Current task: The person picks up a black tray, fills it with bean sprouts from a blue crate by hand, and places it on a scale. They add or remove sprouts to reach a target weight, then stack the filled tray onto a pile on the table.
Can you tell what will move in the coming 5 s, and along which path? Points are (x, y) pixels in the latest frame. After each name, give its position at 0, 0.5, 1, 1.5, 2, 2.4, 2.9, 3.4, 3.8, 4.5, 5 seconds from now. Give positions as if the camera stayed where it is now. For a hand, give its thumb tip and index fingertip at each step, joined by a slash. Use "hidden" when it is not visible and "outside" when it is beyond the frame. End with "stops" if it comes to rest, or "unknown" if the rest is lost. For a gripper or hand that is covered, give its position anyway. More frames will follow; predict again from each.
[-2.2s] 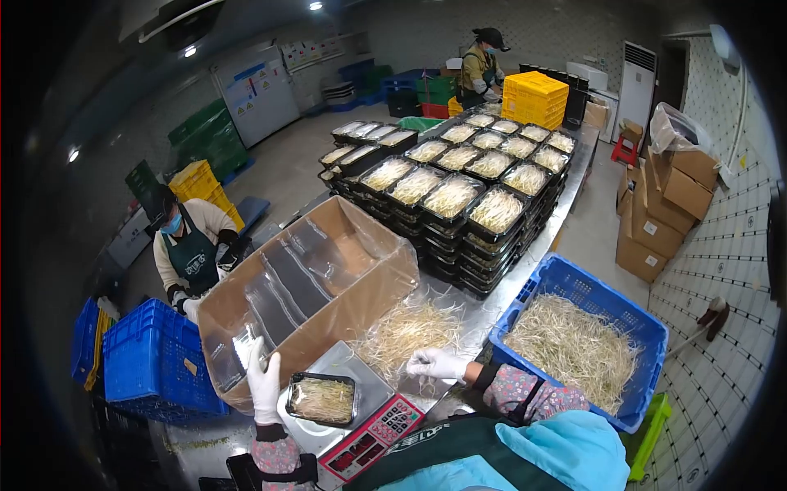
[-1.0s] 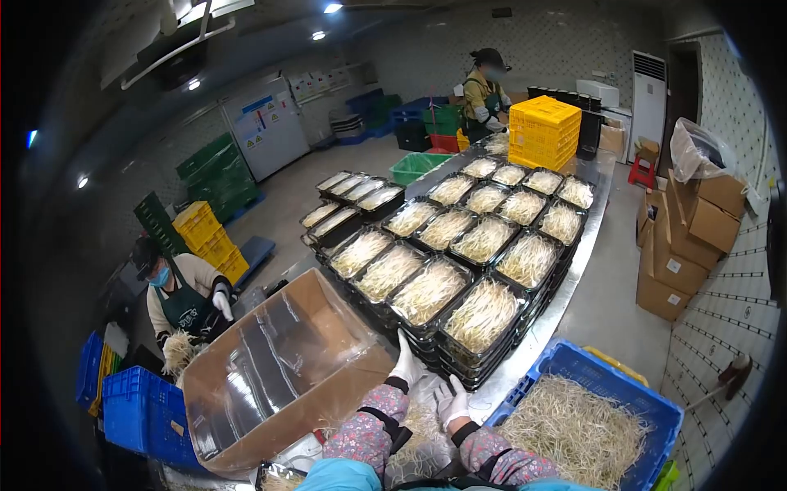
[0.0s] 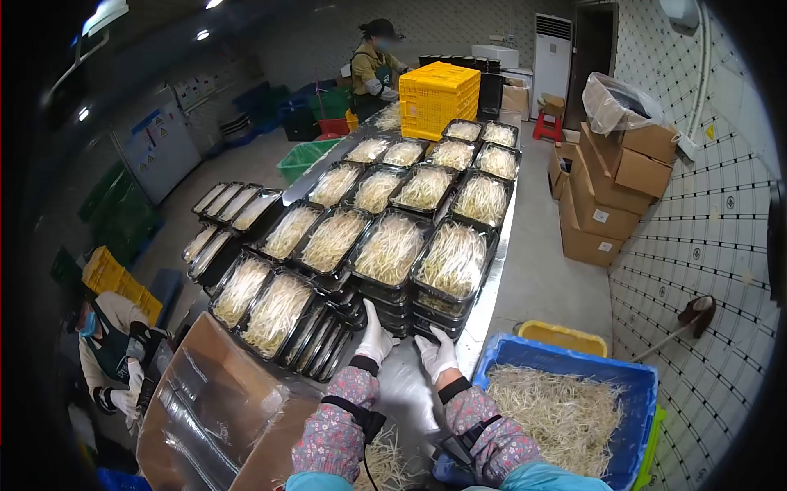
stack of filled sprout trays: (449, 276) (472, 228) (482, 210) stops
stack of filled sprout trays: (389, 266) (417, 221) (432, 196) (437, 203) stops
stack of filled sprout trays: (291, 327) (291, 327) (291, 327) (291, 327) (291, 327) (294, 326) (319, 288) (369, 228) (389, 203) (395, 197) (396, 201)
left hand: (362, 300)/(394, 303) (398, 246)/(421, 255) (424, 229)/(427, 243) (394, 346)/(398, 344) (303, 387)/(317, 389) (276, 361)/(281, 351) (296, 322)/(308, 311) (348, 259)/(358, 260) (374, 233)/(381, 240) (379, 228)/(388, 234) (301, 348)/(294, 347)
right hand: (430, 329)/(429, 325) (456, 273)/(453, 275) (474, 253)/(468, 254) (458, 282)/(463, 285) (418, 360)/(432, 332) (411, 366)/(430, 334) (405, 373)/(430, 334) stops

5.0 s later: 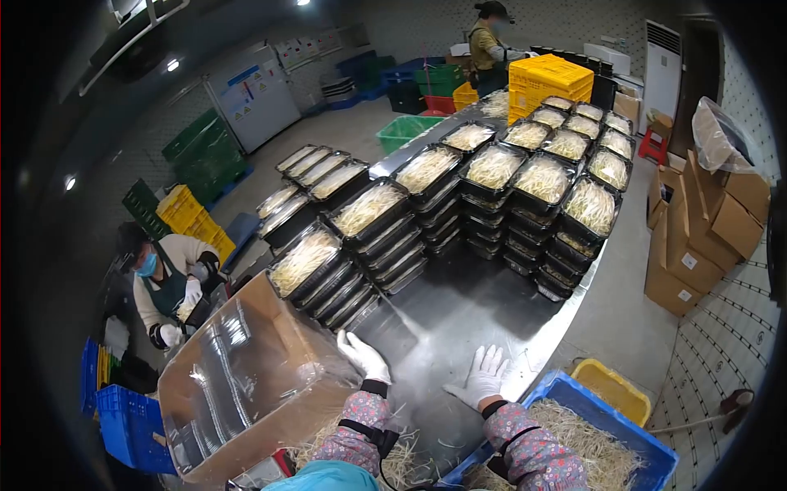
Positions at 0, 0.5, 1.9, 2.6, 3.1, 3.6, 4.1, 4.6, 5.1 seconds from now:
black tray of bean sprouts: outside outside outside outside outside outside outside (390, 388) (429, 363)
stack of filled sprout trays: (320, 281) (320, 279) (452, 177) stops
left hand: (352, 330)/(347, 326) (306, 314)/(317, 315) (434, 219)/(443, 220) (450, 323)/(456, 315) (346, 474)/(379, 457) unknown

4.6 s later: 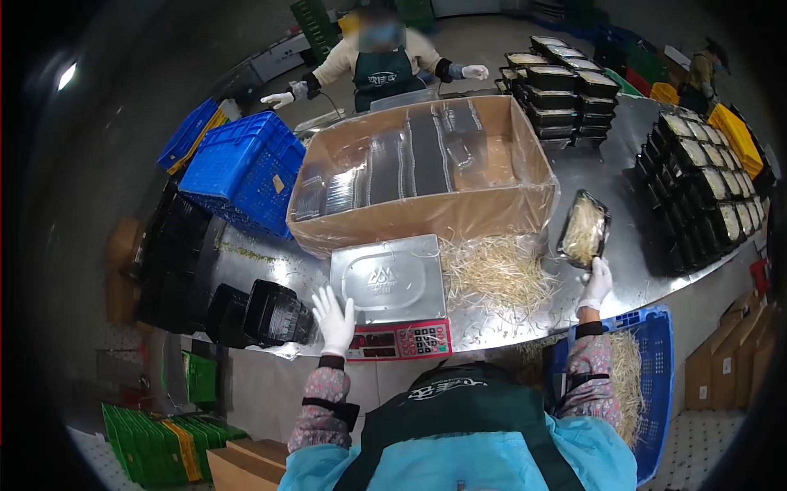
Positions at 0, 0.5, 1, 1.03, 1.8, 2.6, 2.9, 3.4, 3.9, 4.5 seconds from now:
black tray of bean sprouts: (584, 230) (600, 238) stops
black plastic tray: (273, 312) (273, 312) (273, 312) (273, 312) (496, 226) (527, 252) stops
left hand: (352, 302)/(329, 288) (493, 312)/(495, 283) (281, 325)/(260, 318) (278, 324)/(260, 318) (466, 262)/(471, 254) (593, 366)/(604, 360) (604, 383)/(610, 378) (617, 377)/(612, 373) (601, 362)/(595, 354) (597, 361)/(595, 356)
right hand: (595, 259)/(591, 259) (607, 257)/(608, 257) (618, 271)/(621, 268) (616, 271)/(619, 268) (584, 426)/(601, 424) (613, 449)/(624, 452) (608, 443)/(632, 447) (627, 420)/(637, 414) (595, 424)/(609, 417) (584, 458)/(599, 448)

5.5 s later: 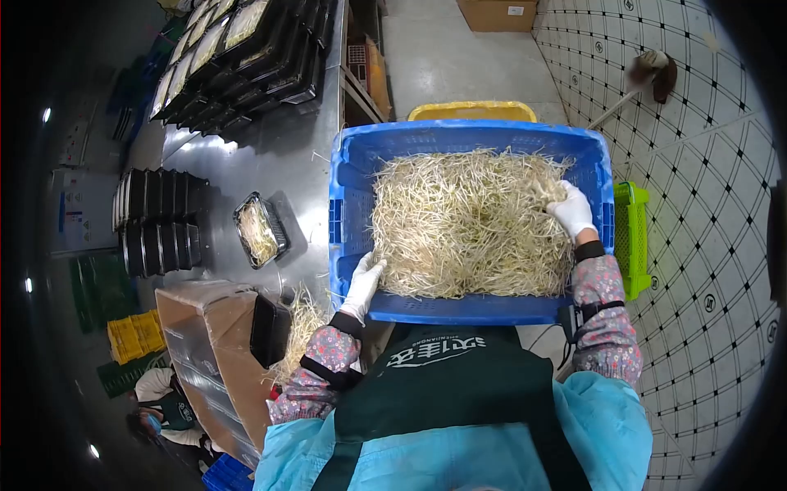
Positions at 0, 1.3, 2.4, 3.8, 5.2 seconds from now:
handful of bean sprouts: hidden (437, 246) (435, 240) (436, 235) (443, 215)
left hand: (385, 260)/(376, 251) (420, 245)/(413, 237) (413, 237)/(404, 227) (418, 266)/(407, 233) (437, 227)/(422, 202)
right hand: (548, 206)/(550, 186) (459, 240)/(463, 208) (455, 230)/(468, 213) (467, 239)/(454, 204) (469, 218)/(458, 193)

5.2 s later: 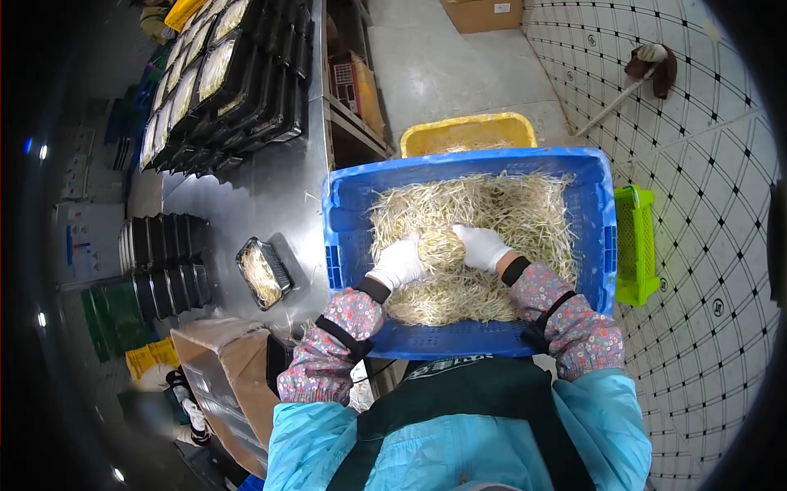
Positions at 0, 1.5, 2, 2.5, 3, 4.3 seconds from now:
black plastic tray: (277, 362) (277, 362) (277, 362) (279, 378) (291, 421) (306, 466)
handful of bean sprouts: (440, 249) (413, 265) (421, 259) (438, 265) (300, 402) (303, 463)
left hand: (434, 264)/(418, 237) (376, 311)/(379, 291) (268, 398)/(270, 407) (271, 401)/(272, 401) (303, 429)/(278, 425) (311, 467)/(300, 466)
right hand: (467, 251)/(455, 225) (428, 287)/(424, 234) (432, 280)/(431, 231) (455, 286)/(439, 231) (308, 408)/(289, 403) (287, 442)/(286, 439)

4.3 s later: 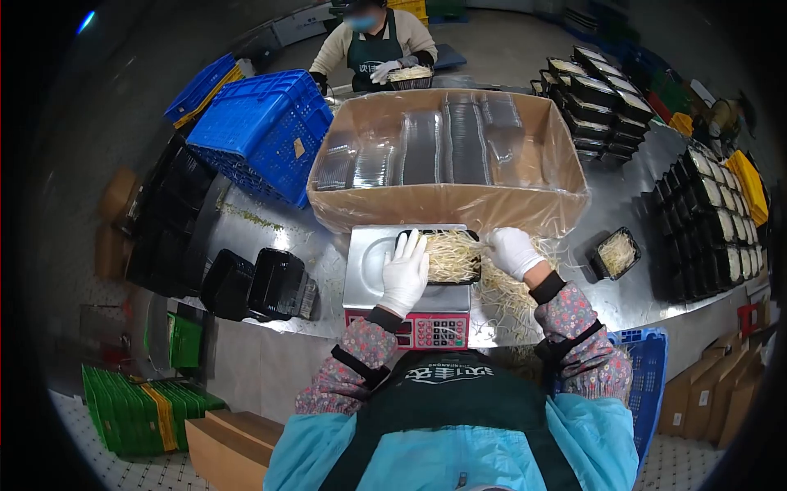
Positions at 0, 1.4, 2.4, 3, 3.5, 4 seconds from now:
handful of bean sprouts: (450, 257) (445, 256) (447, 259) (451, 260) (429, 261) (429, 261)
left hand: (427, 258)/(423, 239) (430, 263)/(428, 239) (443, 266)/(439, 244) (441, 264)/(435, 240) (376, 248)/(379, 233) (433, 260)/(433, 241)
right hand: (491, 247)/(493, 247) (458, 252)/(458, 244) (453, 279)/(450, 241) (507, 240)/(510, 238) (438, 252)/(438, 243) (432, 249)/(438, 233)

